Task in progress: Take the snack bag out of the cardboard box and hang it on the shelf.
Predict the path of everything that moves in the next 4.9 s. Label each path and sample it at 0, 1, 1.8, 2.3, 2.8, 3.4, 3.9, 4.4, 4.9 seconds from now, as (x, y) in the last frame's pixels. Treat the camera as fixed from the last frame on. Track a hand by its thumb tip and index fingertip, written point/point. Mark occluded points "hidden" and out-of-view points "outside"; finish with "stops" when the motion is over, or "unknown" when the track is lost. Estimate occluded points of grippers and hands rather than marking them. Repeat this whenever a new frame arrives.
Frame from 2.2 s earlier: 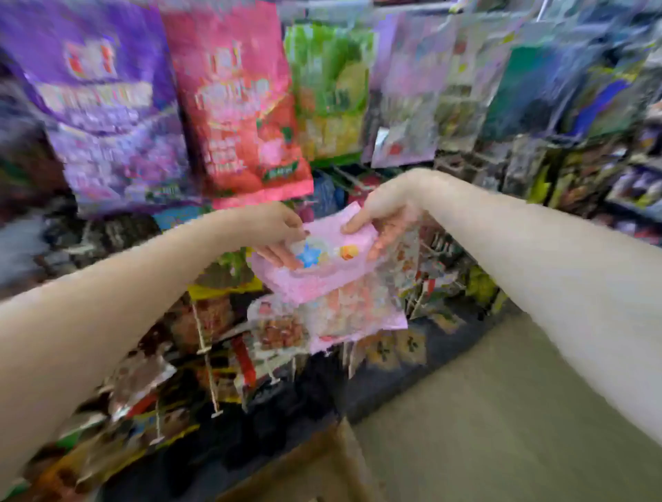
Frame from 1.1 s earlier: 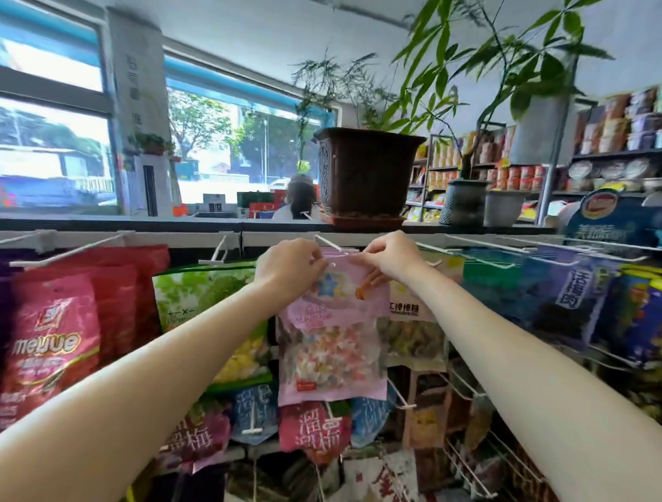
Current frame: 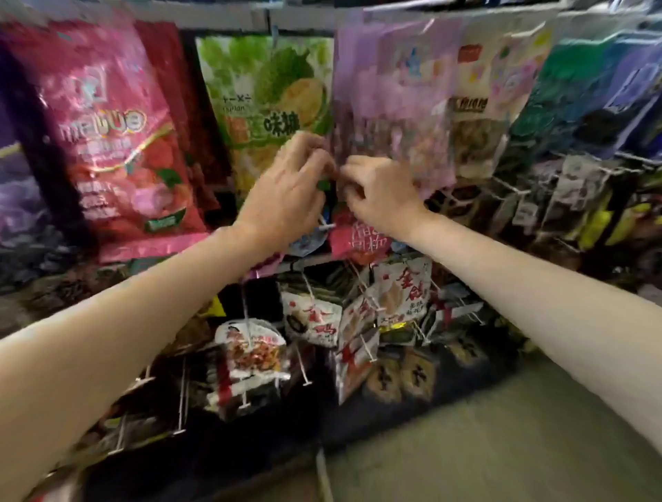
green durian candy bag: hidden outside (230, 483) outside outside outside (234, 201) (279, 106) (290, 102)
left hand: (311, 190)/(321, 174) outside (233, 460)/(231, 460) outside outside outside (254, 94)/(235, 131) (276, 20)/(260, 50) (271, 37)/(265, 56)
right hand: (347, 182)/(341, 189) outside (236, 450)/(234, 457) (87, 354)/(124, 314) outside outside (262, 100)/(275, 112) (284, 30)/(295, 42) (283, 33)/(297, 51)

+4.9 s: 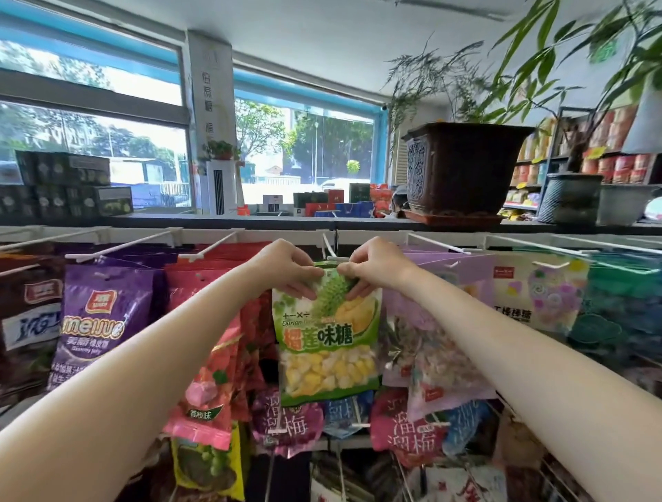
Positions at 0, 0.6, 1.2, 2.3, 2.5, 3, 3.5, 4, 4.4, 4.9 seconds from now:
green durian candy bag: (328, 333) (320, 335) (306, 332) stops
left hand: (327, 272)/(321, 281) (291, 330)/(320, 299) outside outside outside outside outside outside outside outside
right hand: (336, 268)/(345, 280) (352, 282)/(345, 273) outside outside outside outside outside outside outside outside

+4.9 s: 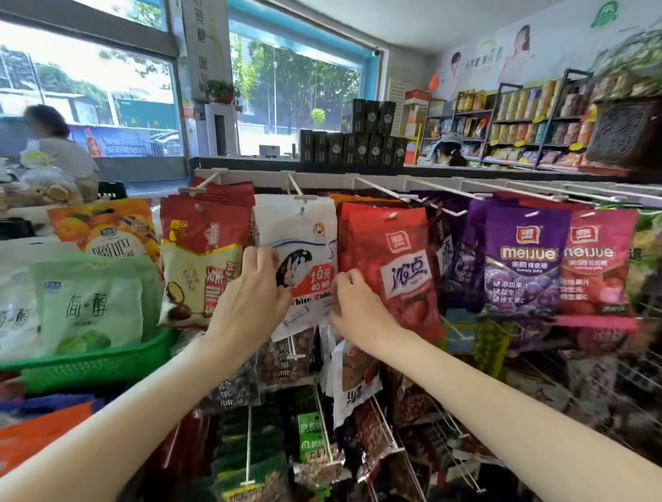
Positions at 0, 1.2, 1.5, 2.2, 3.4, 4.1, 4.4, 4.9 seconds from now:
red strawberry candy bag: (398, 277) (398, 277) (398, 277) (387, 285) (382, 293) stops
dark brown candy bag: (443, 254) hidden hidden hidden (455, 249) (451, 250) (446, 249) (469, 253)
left hand: (284, 280)/(274, 258) (287, 204)/(288, 195) (295, 164)/(298, 158) (372, 246)/(370, 209) (444, 219)/(442, 210) (414, 205)/(409, 199) (407, 210)/(403, 197) (413, 250)/(418, 244)
right hand: (331, 304)/(330, 286) (310, 212)/(305, 214) (341, 185)/(323, 183) (393, 249)/(397, 217) (459, 225)/(442, 197) (450, 207)/(450, 214) (445, 208)/(436, 208) (502, 165)/(479, 174)

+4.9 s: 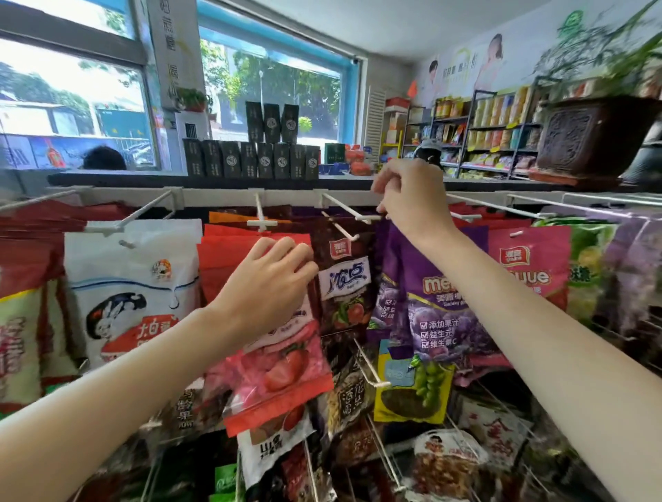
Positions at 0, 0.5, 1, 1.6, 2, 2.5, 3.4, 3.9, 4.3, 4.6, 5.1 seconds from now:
red strawberry candy bag: (269, 331) (287, 324) (266, 328) (363, 312) (350, 305) (351, 296) (354, 304) stops
red strawberry candy bag: hidden hidden hidden (252, 300) (252, 300) (252, 300) (256, 303) (257, 315) (262, 323) stops
left hand: (294, 283)/(303, 275) (247, 250)/(238, 251) (240, 235)/(241, 240) (334, 222)/(331, 225) (319, 255)/(313, 234) (340, 301)/(334, 231) (244, 256)/(244, 214) (224, 237)/(232, 222) (236, 218)/(229, 218) (228, 220)/(230, 225) (235, 235)/(232, 232)
right hand: (396, 177)/(373, 188) (298, 239)/(279, 234) (266, 241)/(268, 243) (367, 232)/(360, 230) (351, 231)/(346, 226) (343, 217)/(337, 221) (289, 267)/(282, 213) (304, 222)/(282, 223) (281, 208)/(276, 213) (280, 222)/(278, 230) (295, 227)/(280, 232)

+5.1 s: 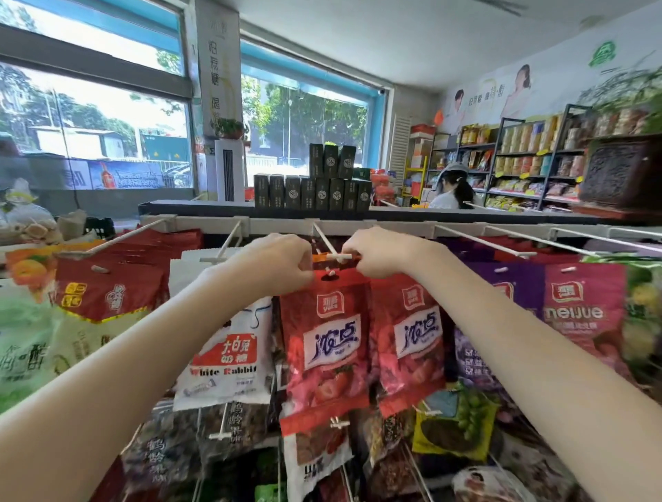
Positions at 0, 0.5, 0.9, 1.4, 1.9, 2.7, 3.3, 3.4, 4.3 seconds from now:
left hand: (312, 267)/(307, 264) (282, 286)/(295, 290) (276, 298)/(281, 280) (294, 366)/(279, 333) (300, 355)/(294, 347) (284, 379)/(280, 398) (296, 371)/(284, 360) (292, 369)/(279, 348) (290, 246)/(293, 248)
right hand: (361, 260)/(345, 264) (351, 284)/(349, 275) (362, 304)/(363, 277) (356, 318)/(357, 281) (355, 352)/(361, 312) (342, 399)/(359, 319) (362, 372)/(354, 316) (363, 370)/(354, 316) (360, 253)/(347, 258)

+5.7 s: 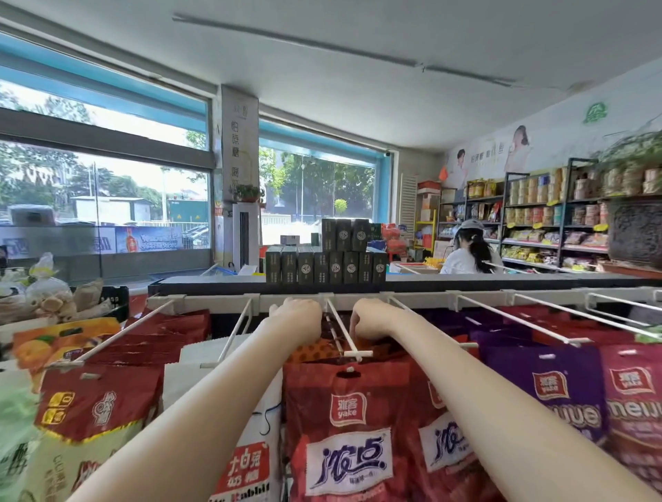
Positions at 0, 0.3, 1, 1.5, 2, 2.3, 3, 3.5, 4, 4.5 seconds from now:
White Rabbit candy bag: (228, 440) (228, 440) (228, 440) (228, 440) (228, 455) (222, 453) (222, 433) stops
red strawberry candy bag: (450, 440) (450, 440) (450, 440) (450, 440) (450, 440) (450, 440) (450, 440) (456, 457) (452, 447) (452, 447)
red strawberry candy bag: (346, 450) (346, 450) (347, 463) stops
left hand: (304, 321)/(306, 325) (307, 311)/(311, 310) (302, 366)/(312, 364) (224, 357)/(236, 319) (192, 359)/(208, 353) (209, 352)/(208, 344) (412, 352)/(419, 328) (382, 384)/(373, 362) (390, 336)/(395, 337) (384, 328)/(385, 329)
right hand: (363, 332)/(356, 337) (358, 322)/(348, 328) (387, 366)/(356, 356) (340, 352)/(315, 367) (233, 369)/(243, 364) (229, 376)/(252, 371) (482, 331)/(458, 318) (465, 381)/(468, 371) (456, 340)/(451, 347) (458, 345)/(451, 349)

